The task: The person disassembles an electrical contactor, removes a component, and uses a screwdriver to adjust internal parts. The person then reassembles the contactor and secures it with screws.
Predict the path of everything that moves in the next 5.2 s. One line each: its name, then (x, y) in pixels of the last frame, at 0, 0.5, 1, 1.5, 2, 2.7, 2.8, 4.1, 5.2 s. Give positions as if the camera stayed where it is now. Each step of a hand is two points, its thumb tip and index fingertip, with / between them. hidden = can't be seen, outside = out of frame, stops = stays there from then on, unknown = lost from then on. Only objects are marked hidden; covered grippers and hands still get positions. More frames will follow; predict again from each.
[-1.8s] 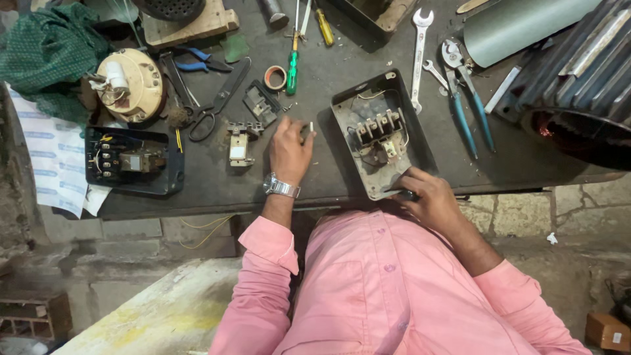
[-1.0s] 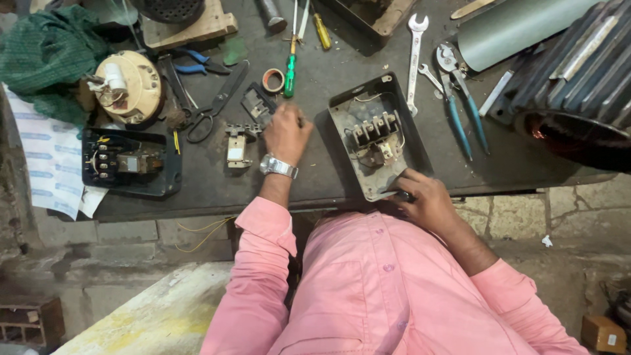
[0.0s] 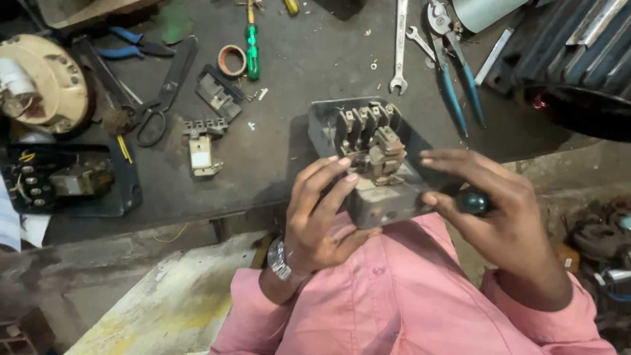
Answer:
grey metal contactor box: (373, 161) (362, 159) (352, 163) (368, 160) (374, 155) (374, 154) (373, 158) (337, 125) (206, 157)
large green-handled screwdriver: (471, 202) (440, 219) (425, 220) (447, 224) (468, 219) (470, 216) (470, 219) hidden hidden
contact carrier with white label: (202, 146) (202, 146) (202, 146) (202, 146) (202, 146) (202, 146) (202, 146) (202, 146) (146, 201)
left hand: (378, 230)/(350, 178) (341, 249)/(310, 196) (328, 251)/(294, 200) (349, 245)/(323, 193) (369, 244)/(346, 194) (375, 243)/(356, 198) (377, 246)/(357, 198) (243, 179)/(206, 144) (180, 207)/(108, 190)
right hand: (428, 201)/(434, 167) (404, 232)/(416, 214) (383, 230)/(408, 212) (412, 237)/(425, 219) (437, 234)/(442, 224) (443, 229)/(444, 222) (442, 231)/(442, 223) (385, 187)/(379, 165) (266, 151)/(263, 126)

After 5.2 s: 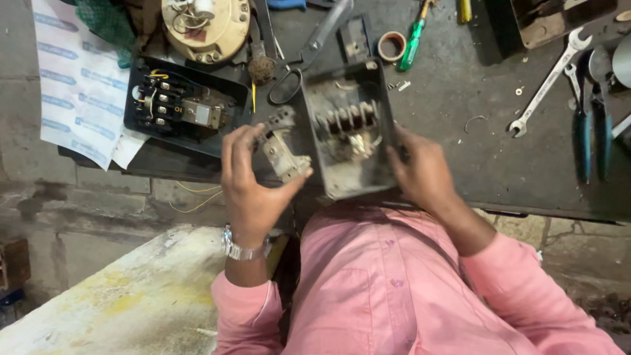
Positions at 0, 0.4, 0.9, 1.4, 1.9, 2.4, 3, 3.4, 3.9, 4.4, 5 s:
grey metal contactor box: (352, 130) (331, 112) (328, 118) stops
brownish metal contactor box: (552, 20) (552, 20) (552, 20) outside (515, 101) (510, 178) (510, 187) (496, 185) (484, 187) (489, 181) (527, 176)
large green-handled screwdriver: hidden (393, 150) (521, 119) outside hidden hidden hidden (613, 235) outside (620, 242) (606, 246)
contact carrier with white label: (282, 150) (332, 149) (341, 138) (323, 143) stops
contact carrier with white label: hidden hidden hidden outside (500, 123) (477, 191) (489, 192) (492, 194) (517, 196) stops
left hand: (306, 169)/(260, 125) (344, 172)/(328, 119) (343, 159)/(328, 121) (394, 211)/(392, 186) (428, 196)/(428, 159) (434, 223)/(451, 193) (438, 164)/(449, 132) (421, 145)/(413, 137) (407, 183)/(399, 177) (414, 172)/(411, 145) (472, 159)/(487, 144)
right hand: (388, 146)/(393, 121) (373, 141)/(378, 125) (500, 103)/(508, 94) outside (536, 140)/(538, 143) (516, 203)/(513, 211) (530, 195)/(533, 176) (545, 183)/(560, 176) outside outside outside

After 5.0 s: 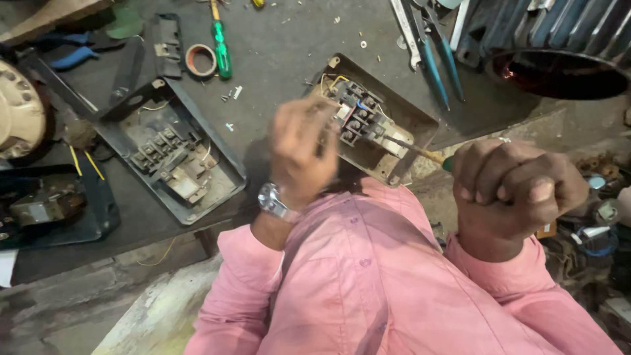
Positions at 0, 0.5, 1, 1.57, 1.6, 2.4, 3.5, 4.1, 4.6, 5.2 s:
brownish metal contactor box: (373, 120) (365, 120) (366, 118) (356, 118) (358, 119) (360, 115) (362, 106) (362, 106) (362, 106) (360, 119)
large green-handled screwdriver: (446, 163) (443, 157) (431, 158) hidden hidden hidden (462, 188) hidden hidden (445, 211)
contact carrier with white label: (391, 138) (392, 142) (394, 140) (392, 138) (393, 139) (392, 132) (393, 124) (393, 124) (393, 124) hidden
left hand: (333, 123)/(334, 103) (375, 156)/(395, 135) (380, 147)/(392, 135) (382, 142)/(394, 130) (383, 142)/(394, 130) (385, 140)/(391, 124) (434, 189)/(445, 134) (547, 248)/(564, 215) (562, 208)/(572, 182) (403, 184)/(403, 155)
right hand: (545, 181)/(511, 192) (547, 168)/(509, 183) (518, 187)/(489, 191) (498, 178)/(454, 185) (499, 174)/(457, 188) (509, 182)/(464, 182) (529, 203)/(483, 199) (465, 185)/(448, 189) (460, 152)/(444, 164) (480, 220)/(468, 213)

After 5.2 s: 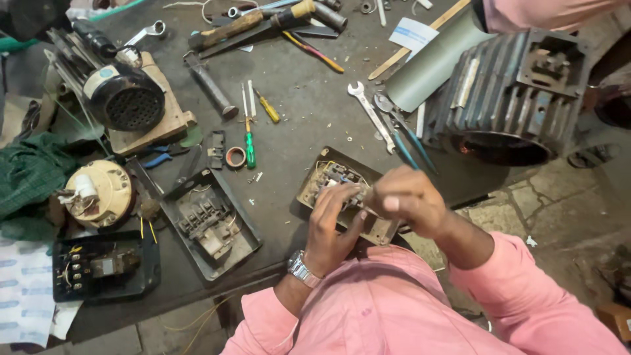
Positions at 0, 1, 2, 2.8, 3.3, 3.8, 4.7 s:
brownish metal contactor box: (350, 195) (346, 197) (349, 196) (349, 197) (350, 195) (323, 204) (311, 197)
large green-handled screwdriver: (373, 200) (381, 222) (382, 215) (386, 201) hidden hidden (339, 207)
contact carrier with white label: hidden (381, 217) (379, 211) hidden hidden hidden (339, 212)
left hand: (363, 209)/(357, 187) (375, 220)/(379, 197) (373, 215)/(379, 200) (386, 217)/(373, 187) (380, 214)/(365, 197) (369, 241)/(340, 215) (355, 221)/(318, 202)
right hand: (385, 194)/(396, 208) (390, 228)/(380, 209) (395, 225)/(383, 206) (373, 239)/(371, 208) (377, 247)/(374, 216) (351, 231)/(343, 207) (337, 235)/(320, 212)

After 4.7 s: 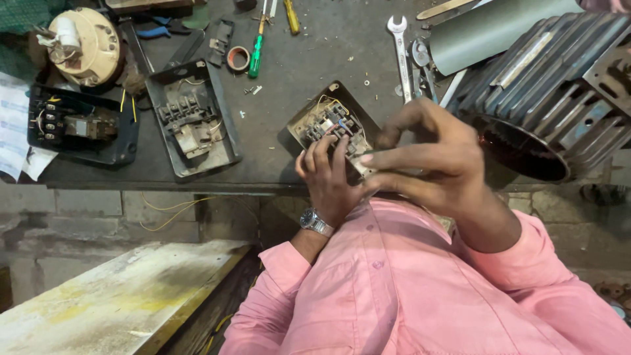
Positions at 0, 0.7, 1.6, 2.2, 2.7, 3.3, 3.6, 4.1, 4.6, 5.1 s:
brownish metal contactor box: (338, 131) (342, 136) (350, 146) (346, 130) stops
large green-handled screwdriver: (386, 153) (388, 153) (542, 149) (452, 118) (408, 35) (394, 16) (361, 14) (210, 54) (253, 51) (350, 160)
contact carrier with white label: (360, 158) (363, 168) (368, 175) (345, 171) (311, 173) (287, 166) (286, 170) (279, 177) (282, 174) (316, 155)
black relay block with yellow wire: hidden hidden hidden hidden (382, 19) (357, 30) (331, 39) (178, 71) (192, 94) (192, 94)
left hand: (379, 173)/(348, 139) (381, 180)/(356, 145) (390, 197)/(363, 152) (364, 184)/(324, 149) (334, 189)/(287, 160) (313, 181)/(264, 153) (310, 186)/(263, 154) (301, 196)/(253, 162) (304, 194)/(259, 156) (338, 180)/(303, 138)
right hand: (369, 183)/(362, 150) (382, 190)/(372, 162) (512, 174)/(562, 137) (425, 99)/(427, 93) (383, 47)/outside (374, 44)/(392, 2) (346, 41)/(349, 14) (203, 78)/(199, 47) (242, 62)/(235, 43) (319, 158)/(328, 144)

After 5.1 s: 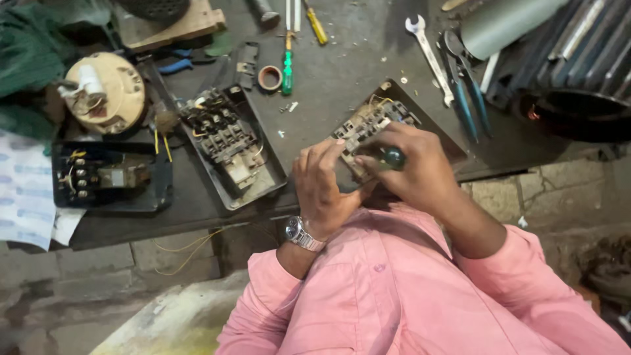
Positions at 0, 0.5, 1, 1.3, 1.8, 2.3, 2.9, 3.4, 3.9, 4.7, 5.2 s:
large green-handled screwdriver: (391, 158) (384, 163) (388, 170) (400, 178) (429, 205) (431, 159) (445, 161) (524, 139) (448, 181) (491, 191) (468, 193)
contact carrier with white label: (353, 158) (358, 156) (356, 154) (356, 139) (375, 169) (393, 192) (388, 186) (380, 188) (380, 192) (377, 208) (383, 218)
left hand: (374, 179)/(341, 143) (376, 177)/(353, 144) (351, 176)/(356, 133) (356, 169)/(361, 147) (371, 196)/(367, 198) (375, 212)/(377, 218) (359, 201)/(360, 203) (351, 201)/(350, 209) (353, 203)/(353, 207) (377, 240)/(362, 189) (373, 239)/(367, 192)
right hand: (358, 161)/(365, 145) (360, 159)/(368, 152) (365, 166)/(369, 151) (369, 170)/(377, 159) (385, 202)/(400, 190) (397, 179)/(395, 172) (411, 180)/(411, 173) (481, 121)/(481, 119) (406, 201)/(408, 202) (426, 209)/(434, 185) (422, 235)/(405, 192)

